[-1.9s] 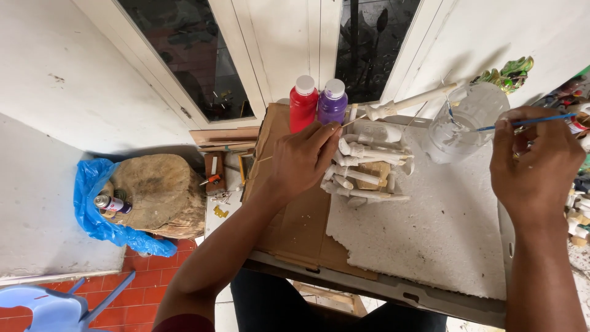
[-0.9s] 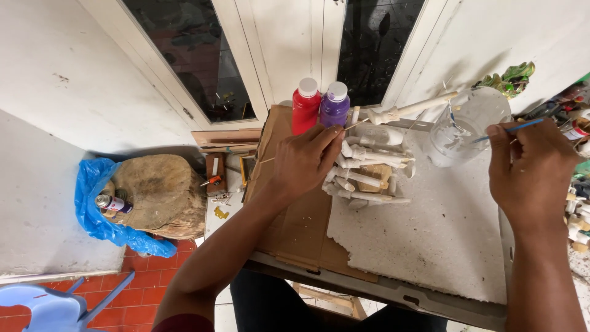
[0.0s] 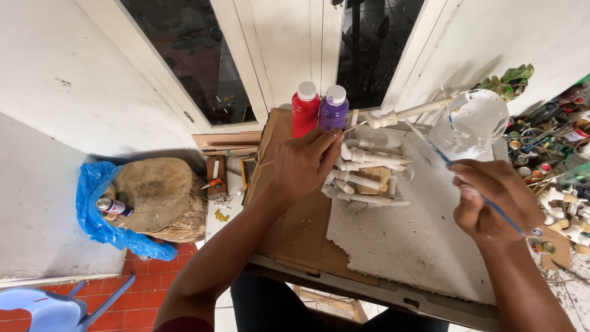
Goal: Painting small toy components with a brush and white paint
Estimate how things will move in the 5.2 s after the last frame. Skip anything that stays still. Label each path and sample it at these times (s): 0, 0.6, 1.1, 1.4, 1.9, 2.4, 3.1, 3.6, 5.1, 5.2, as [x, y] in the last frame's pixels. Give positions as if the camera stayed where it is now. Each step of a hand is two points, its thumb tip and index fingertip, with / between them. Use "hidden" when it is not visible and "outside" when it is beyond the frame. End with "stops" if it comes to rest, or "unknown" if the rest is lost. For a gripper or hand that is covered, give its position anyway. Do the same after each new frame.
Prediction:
blue-handled paintbrush: [464, 177] [443, 170] [442, 170] [435, 173] [427, 176] [429, 177] [425, 175] [427, 173] [437, 173] [439, 172]
right hand: [469, 185]/[459, 173] [446, 179]/[436, 166] [444, 174]/[435, 164] [437, 177]/[428, 167] [426, 180]/[418, 169] [431, 182]/[421, 171] [428, 180]/[417, 168] [431, 179]/[419, 168] [443, 180]/[432, 166] [443, 176]/[433, 165]

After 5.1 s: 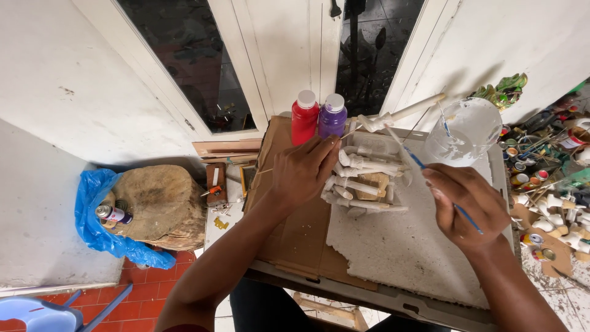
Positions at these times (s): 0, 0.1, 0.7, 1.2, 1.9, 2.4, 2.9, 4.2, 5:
blue-handled paintbrush: [433, 179] [435, 178] [430, 177] [409, 176] [407, 184] [413, 181] [403, 183] [422, 189] [411, 185]
white toy limb on a thin stick: [376, 123] [377, 122] [376, 123] [377, 119] [379, 118] [378, 118] [378, 119] [388, 146] [390, 149]
left hand: [338, 148]/[336, 142] [338, 148]/[336, 142] [339, 149]/[337, 144] [340, 148]/[336, 144] [340, 151]/[343, 148] [343, 151]/[338, 149] [343, 152]/[339, 149] [344, 154]/[348, 154] [349, 156]/[350, 156]
right hand: [439, 185]/[428, 172] [439, 182]/[429, 172] [431, 181]/[426, 171] [414, 188]/[406, 175] [410, 187]/[399, 178] [415, 191]/[407, 178] [405, 190]/[397, 177] [422, 194]/[413, 184] [412, 193]/[406, 181]

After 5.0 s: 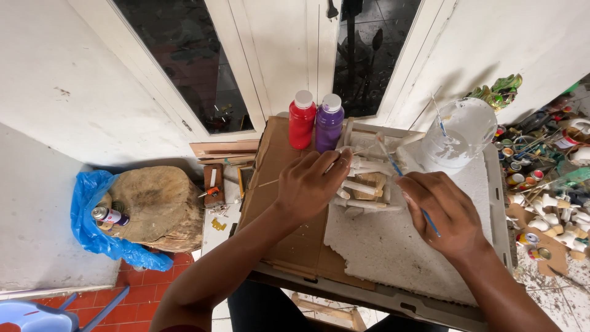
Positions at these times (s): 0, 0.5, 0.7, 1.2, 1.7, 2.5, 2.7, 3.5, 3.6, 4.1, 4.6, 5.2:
blue-handled paintbrush: [407, 185] [414, 192] [422, 192] [432, 180] [404, 195] [486, 137] [486, 137] [503, 138] [500, 137] [481, 170] [454, 164] [439, 167]
white toy limb on a thin stick: [386, 149] [383, 150] [384, 150] [385, 148] [380, 147] [382, 142] [383, 143] [382, 132] [380, 129] [380, 124] stops
left hand: [346, 156]/[347, 156] [346, 158]/[348, 156] [344, 156]/[346, 155] [344, 157]/[348, 156] [342, 155]/[344, 155] [335, 149]/[333, 150] [336, 150]/[334, 151] [338, 151]/[339, 149] [338, 152]/[339, 148] [340, 152]/[341, 145] [343, 152]/[342, 152] [342, 152]/[341, 152]
right hand: [408, 194]/[402, 182] [413, 198]/[406, 186] [419, 195]/[413, 185] [433, 186]/[424, 174] [403, 201]/[397, 190] [485, 130]/[491, 142] [484, 130]/[489, 143] [504, 131]/[502, 137] [503, 132]/[501, 138] [490, 175]/[475, 162] [457, 169]/[448, 157] [447, 174]/[438, 163]

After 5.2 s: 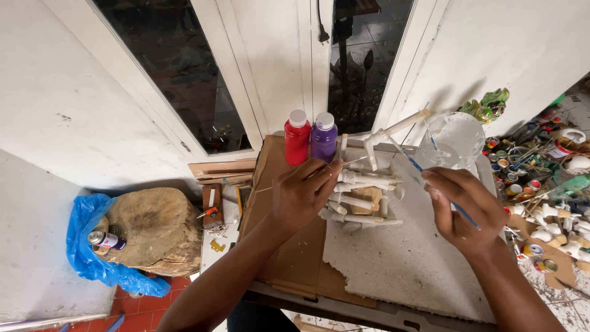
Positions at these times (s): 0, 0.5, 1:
blue-handled paintbrush: [432, 181] [446, 177] [458, 172]
right hand: [440, 187]/[431, 177] [452, 181]/[439, 173] [458, 176]/[449, 167]

